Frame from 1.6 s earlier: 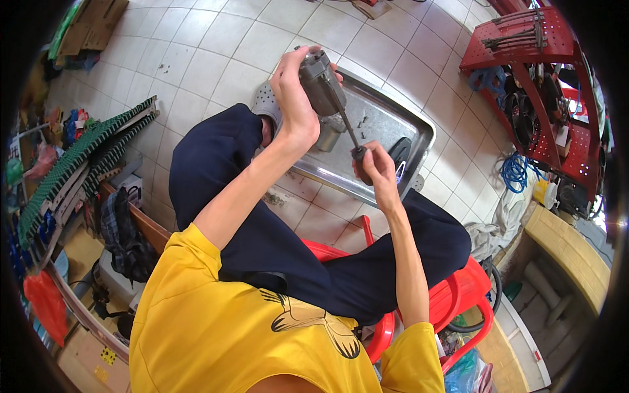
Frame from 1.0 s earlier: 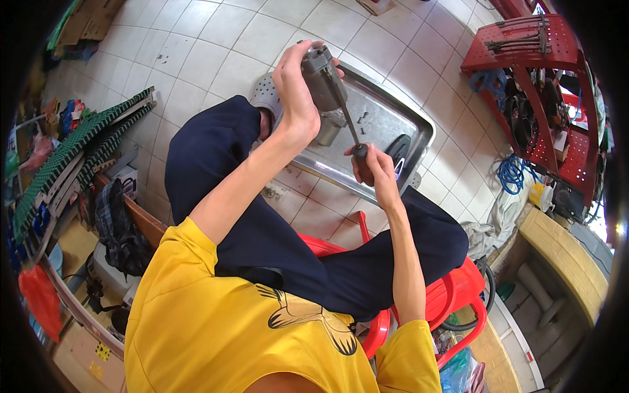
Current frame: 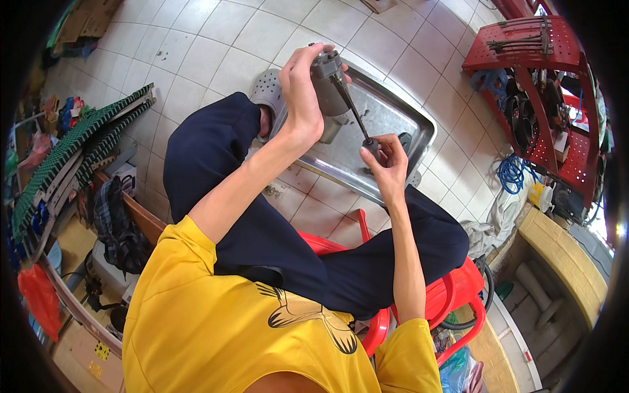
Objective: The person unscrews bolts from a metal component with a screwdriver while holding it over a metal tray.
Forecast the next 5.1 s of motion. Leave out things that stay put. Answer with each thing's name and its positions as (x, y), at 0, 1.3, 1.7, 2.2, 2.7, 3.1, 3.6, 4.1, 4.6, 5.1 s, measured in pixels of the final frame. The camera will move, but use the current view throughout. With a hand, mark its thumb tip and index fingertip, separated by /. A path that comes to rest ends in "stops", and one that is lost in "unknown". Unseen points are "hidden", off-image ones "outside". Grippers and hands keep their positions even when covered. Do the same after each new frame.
dark grey cylindrical starter motor: (329, 84) (308, 74) (312, 78) (332, 93) (345, 125) (353, 125) (346, 103) (316, 85) (318, 88) (305, 86)
long screwdriver with red and black handle: (364, 133) (386, 141) (386, 143) (404, 132) (425, 122) (425, 119) (413, 109) (441, 86) (425, 105) (429, 127)
left hand: (316, 46)/(333, 50) (288, 40)/(307, 44) (295, 45)/(312, 52) (329, 52)/(337, 70) (350, 102)/(350, 116) (376, 124)/(362, 122) (365, 108)/(338, 88) (343, 83)/(331, 78) (341, 79)/(332, 79) (323, 71)/(318, 73)
right hand: (359, 150)/(370, 143) (385, 152)/(394, 155) (387, 153)/(393, 159) (408, 142)/(406, 151) (427, 132)/(416, 136) (425, 131)/(417, 132) (413, 134)/(414, 118) (463, 117)/(464, 108) (460, 110)/(458, 108) (413, 111)/(424, 114)

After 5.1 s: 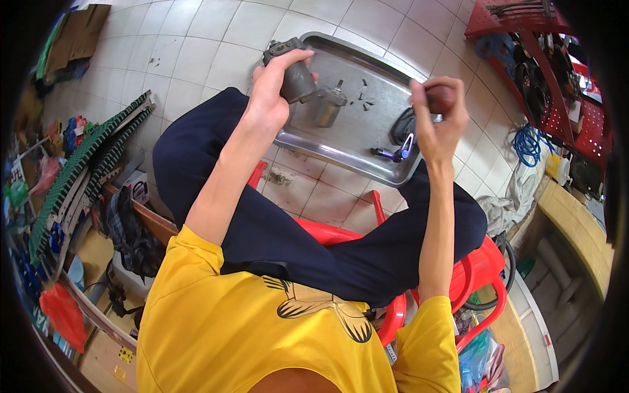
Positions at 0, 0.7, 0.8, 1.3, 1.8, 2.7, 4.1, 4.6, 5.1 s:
dark grey cylindrical starter motor: (292, 72) (281, 61) (285, 62) (306, 74) (339, 101) (346, 110) (327, 97) stops
long screwdriver with red and black handle: (432, 100) (391, 123) (393, 123) (418, 81) (446, 94) (440, 106) (416, 81) (414, 72) (416, 75)
left hand: (307, 53)/(304, 56) (294, 39)/(291, 42) (299, 41)/(295, 43) (327, 58)/(319, 60) (360, 92)/(338, 86) (366, 107)/(339, 99) (347, 89)/(322, 88) (342, 87)/(315, 83) (342, 88)/(316, 82)
right hand: (412, 84)/(425, 86) (358, 108)/(361, 97) (362, 110)/(365, 98) (389, 70)/(410, 70) (487, 73)/(489, 81) (512, 102)/(500, 111) (450, 93)/(455, 66) (462, 82)/(464, 60) (463, 85)/(472, 64)

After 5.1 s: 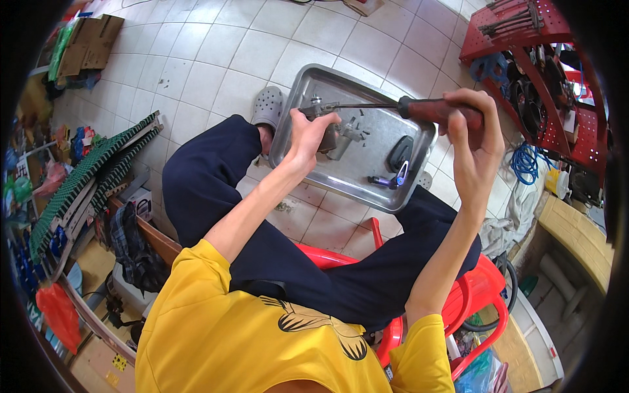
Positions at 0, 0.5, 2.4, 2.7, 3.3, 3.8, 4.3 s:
dark grey cylindrical starter motor: (322, 125) (317, 124) (318, 128) (318, 129) (319, 131) (318, 129) (309, 118)
left hand: (339, 119)/(315, 113) (336, 116)/(314, 112) (338, 120)/(326, 116) (338, 121)/(327, 116) (340, 123)/(322, 115) (339, 121)/(317, 112) (329, 109)/(304, 104)
right hand: (445, 111)/(454, 91) (433, 121)/(445, 96) (407, 113)/(441, 80) (412, 109)/(436, 80) (409, 114)/(432, 94) (434, 107)/(453, 83) (434, 118)/(443, 114)

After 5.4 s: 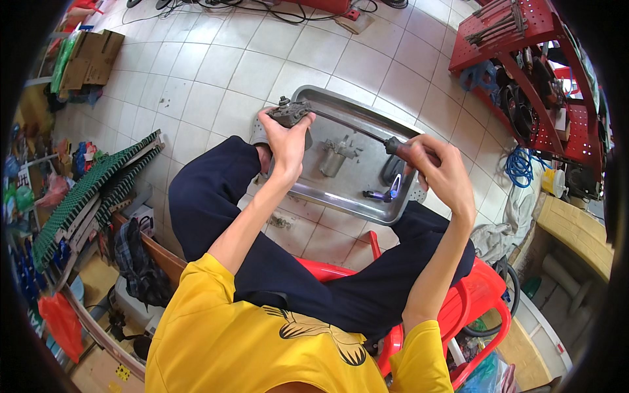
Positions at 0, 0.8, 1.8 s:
dark grey cylindrical starter motor: (293, 119) (302, 119) (307, 120)
long screwdriver with red and black handle: (383, 141) (390, 148) (388, 154)
right hand: (405, 152)/(409, 149) (410, 159)/(415, 152) (397, 172)/(415, 159)

